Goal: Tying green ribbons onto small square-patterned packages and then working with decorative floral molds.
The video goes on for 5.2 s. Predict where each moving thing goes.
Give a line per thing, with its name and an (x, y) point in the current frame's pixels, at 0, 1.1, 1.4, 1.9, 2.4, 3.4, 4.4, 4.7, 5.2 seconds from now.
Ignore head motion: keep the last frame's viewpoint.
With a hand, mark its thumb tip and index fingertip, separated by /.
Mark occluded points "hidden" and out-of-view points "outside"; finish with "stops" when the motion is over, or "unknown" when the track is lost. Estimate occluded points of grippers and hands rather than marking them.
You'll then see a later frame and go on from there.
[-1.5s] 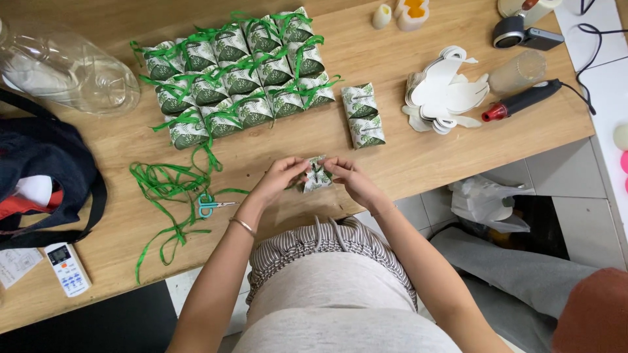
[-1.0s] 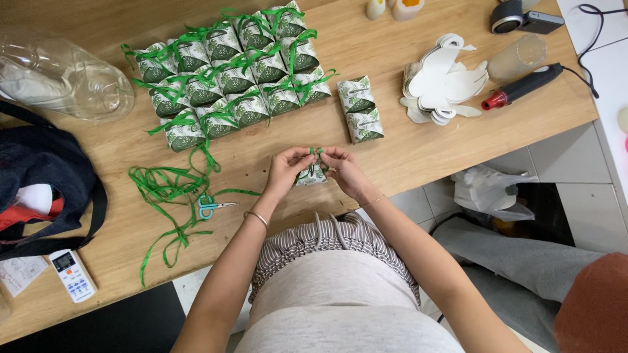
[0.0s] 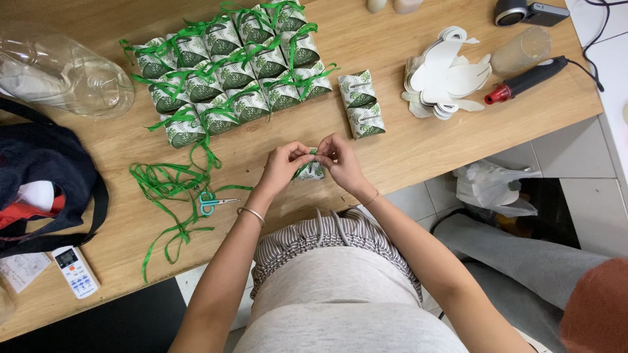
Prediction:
green and white patterned package: (310, 170) (311, 161) (310, 163) (307, 160) (313, 163) (328, 120) stops
green and white patterned package: (366, 121) (366, 121) (366, 121) (366, 121) (366, 121) (365, 131) (256, 182) (277, 175) (277, 175)
green ribbon: (312, 154) (312, 154) (312, 155) (308, 158) (315, 158) (328, 116) stops
green ribbon: hidden hidden hidden hidden hidden hidden hidden (222, 197) (333, 212)
left hand: (312, 158)/(312, 153) (309, 152)/(312, 156) (307, 153)/(308, 153) (297, 153)/(293, 147) (267, 182)/(264, 176) (229, 251)/(229, 246) (191, 166)/(184, 166) (220, 208)/(220, 203) (277, 217)/(272, 197)
right hand: (316, 158)/(322, 150) (326, 157)/(328, 151) (318, 161)/(321, 157) (325, 165)/(333, 161) (325, 153)/(336, 157) (360, 102)/(363, 113) (264, 184)/(264, 169) (229, 193)/(226, 191) (400, 187)/(398, 186)

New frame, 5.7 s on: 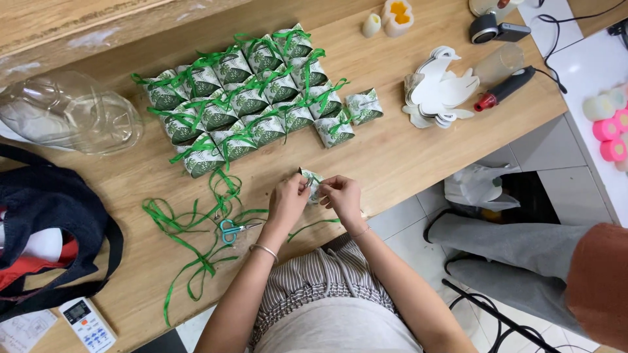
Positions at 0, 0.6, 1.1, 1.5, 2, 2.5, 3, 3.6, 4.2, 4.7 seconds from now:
green and white patterned package: (310, 185) (305, 192) (308, 196) (303, 202) (290, 213) (330, 196) (342, 181) (311, 186) (303, 169) (304, 173)
green ribbon: (322, 218) (314, 216) (313, 219) (303, 198) (292, 207) (332, 171) (336, 158) (309, 173) stops
left hand: (309, 188)/(305, 184) (303, 195)/(303, 190) (305, 197)/(306, 191) (267, 190)/(270, 190) (239, 188)/(241, 179) (327, 172)/(324, 170) (335, 158)/(329, 152) (301, 174)/(289, 161) (302, 171)/(293, 165) (228, 166)/(216, 168)
right hand: (322, 185)/(322, 185) (314, 193)/(312, 194) (315, 197)/(311, 197) (331, 202)/(326, 194) (344, 201)/(329, 194) (345, 158)/(336, 164) (343, 163)/(338, 165) (310, 178)/(306, 173) (316, 172)/(313, 175) (390, 179)/(385, 185)

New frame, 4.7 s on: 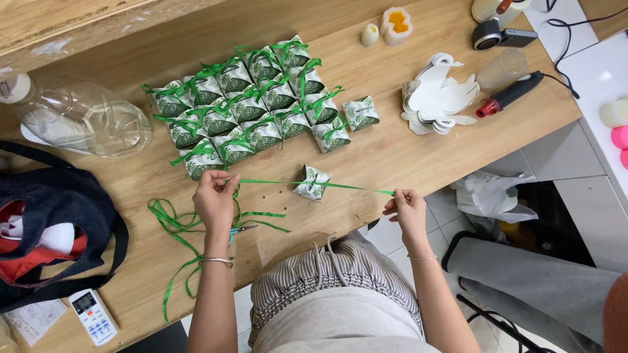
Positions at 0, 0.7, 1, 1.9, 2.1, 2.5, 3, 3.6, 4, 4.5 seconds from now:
green and white patterned package: (312, 183) (312, 194) (319, 198) (312, 203) (310, 207) (308, 208) (308, 212) (303, 207) (308, 205) (308, 204)
green ribbon: (313, 183) (313, 193) (320, 196) (311, 202) (310, 202) (310, 188) (312, 197) (304, 198) (308, 194) (310, 194)
left hand: (238, 176)/(226, 177) (239, 187)/(225, 184) (318, 205)/(311, 187) (298, 202)/(297, 209) (297, 196)/(302, 192) (303, 194)/(306, 188) (309, 201)/(309, 193) (300, 194)/(296, 191) (303, 194)/(298, 193) (303, 197)/(304, 197)
right hand: (397, 189)/(393, 195) (400, 184)/(408, 180) (332, 204)/(330, 185) (332, 197)/(339, 208) (330, 192)/(326, 194) (317, 191)/(312, 185) (315, 200)/(316, 188) (307, 203)/(301, 191) (313, 193)/(313, 188) (315, 198)/(317, 199)

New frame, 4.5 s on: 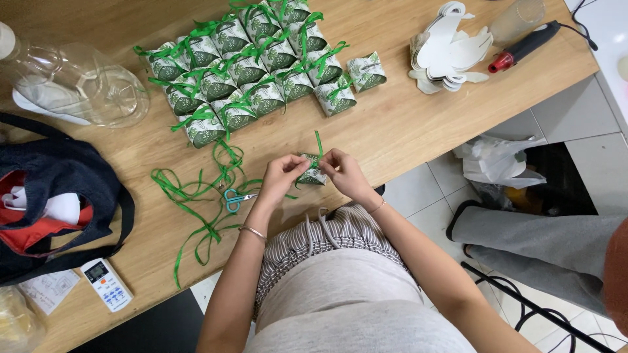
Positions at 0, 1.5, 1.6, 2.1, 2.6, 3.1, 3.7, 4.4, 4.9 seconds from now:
green and white patterned package: (312, 171) (291, 126) (293, 123) (226, 109) stops
green and white patterned package: (366, 73) (366, 73) (366, 73) (356, 97) (305, 166) (286, 151) (286, 151) (294, 137) (288, 145)
green ribbon: (314, 161) (290, 124) (293, 119) (223, 105) stops
green ribbon: hidden hidden hidden hidden (144, 234) (141, 231) (270, 176) (301, 164) (299, 161)
left hand: (307, 164)/(308, 164) (242, 229)/(237, 224) (238, 233)/(234, 228) (242, 245)/(239, 242) (205, 220)/(198, 218) (177, 193)/(169, 195) (249, 215)/(242, 215) (293, 142)/(289, 136) (286, 148)/(286, 142)
right hand: (319, 165)/(321, 165) (305, 118)/(302, 110) (300, 115)/(299, 109) (363, 89)/(357, 76) (328, 149)/(326, 148) (264, 189)/(262, 180) (318, 118)/(309, 109) (315, 145)/(320, 142) (297, 146)/(293, 145)

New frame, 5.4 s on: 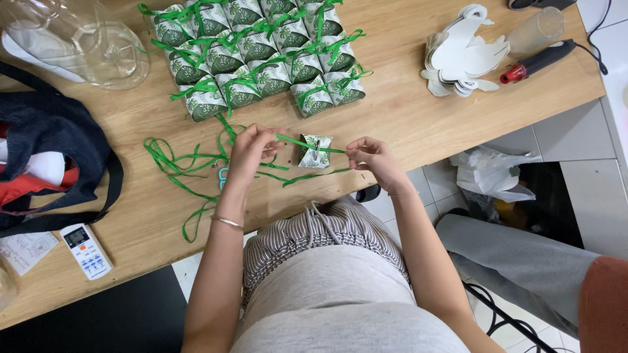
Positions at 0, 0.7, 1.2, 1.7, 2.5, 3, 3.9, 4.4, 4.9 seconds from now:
green and white patterned package: (315, 151) (309, 153) (305, 159) (302, 155) (300, 159) (302, 160) (303, 152) (304, 153) (306, 159)
green ribbon: (316, 147) (318, 145) (319, 136) (313, 125) (283, 123) (292, 131) (304, 150) (311, 150) (306, 158)
left hand: (270, 133)/(272, 138) (301, 135)/(295, 122) (306, 130)/(306, 127) (306, 120)/(306, 115) (291, 126)/(278, 110) (286, 128)/(276, 114) (213, 140)/(197, 133) (225, 149)/(204, 136) (297, 166)/(290, 160)
right hand: (351, 156)/(349, 151) (357, 143)/(351, 125) (338, 123)/(330, 124) (321, 139)/(312, 135) (299, 135)/(288, 113) (305, 130)/(312, 114) (401, 160)/(406, 161) (395, 155)/(402, 153) (323, 169)/(324, 163)

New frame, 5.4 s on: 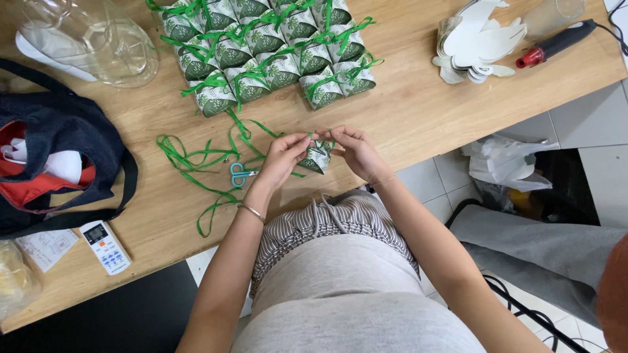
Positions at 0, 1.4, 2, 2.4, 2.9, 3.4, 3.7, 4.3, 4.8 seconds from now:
green and white patterned package: (316, 156) (316, 164) (315, 163) (308, 166) (311, 158) (312, 160) (313, 161) (316, 159) (332, 163)
green ribbon: (316, 140) (320, 147) (315, 151) (312, 154) (313, 153) (316, 156) (317, 155) (321, 155) (340, 156)
left hand: (307, 140)/(316, 137) (315, 148)/(309, 149) (310, 148)/(305, 149) (309, 151)/(311, 155) (297, 150)/(298, 151) (299, 155)/(299, 157) (298, 153)/(297, 156) (298, 151)/(295, 154) (328, 182)/(334, 147)
right hand: (336, 131)/(330, 134) (318, 154)/(320, 138) (323, 150)/(326, 140) (318, 155)/(317, 156) (343, 156)/(342, 157) (340, 155)/(341, 151) (345, 152)/(347, 147) (349, 158)/(361, 159) (383, 179)/(384, 174)

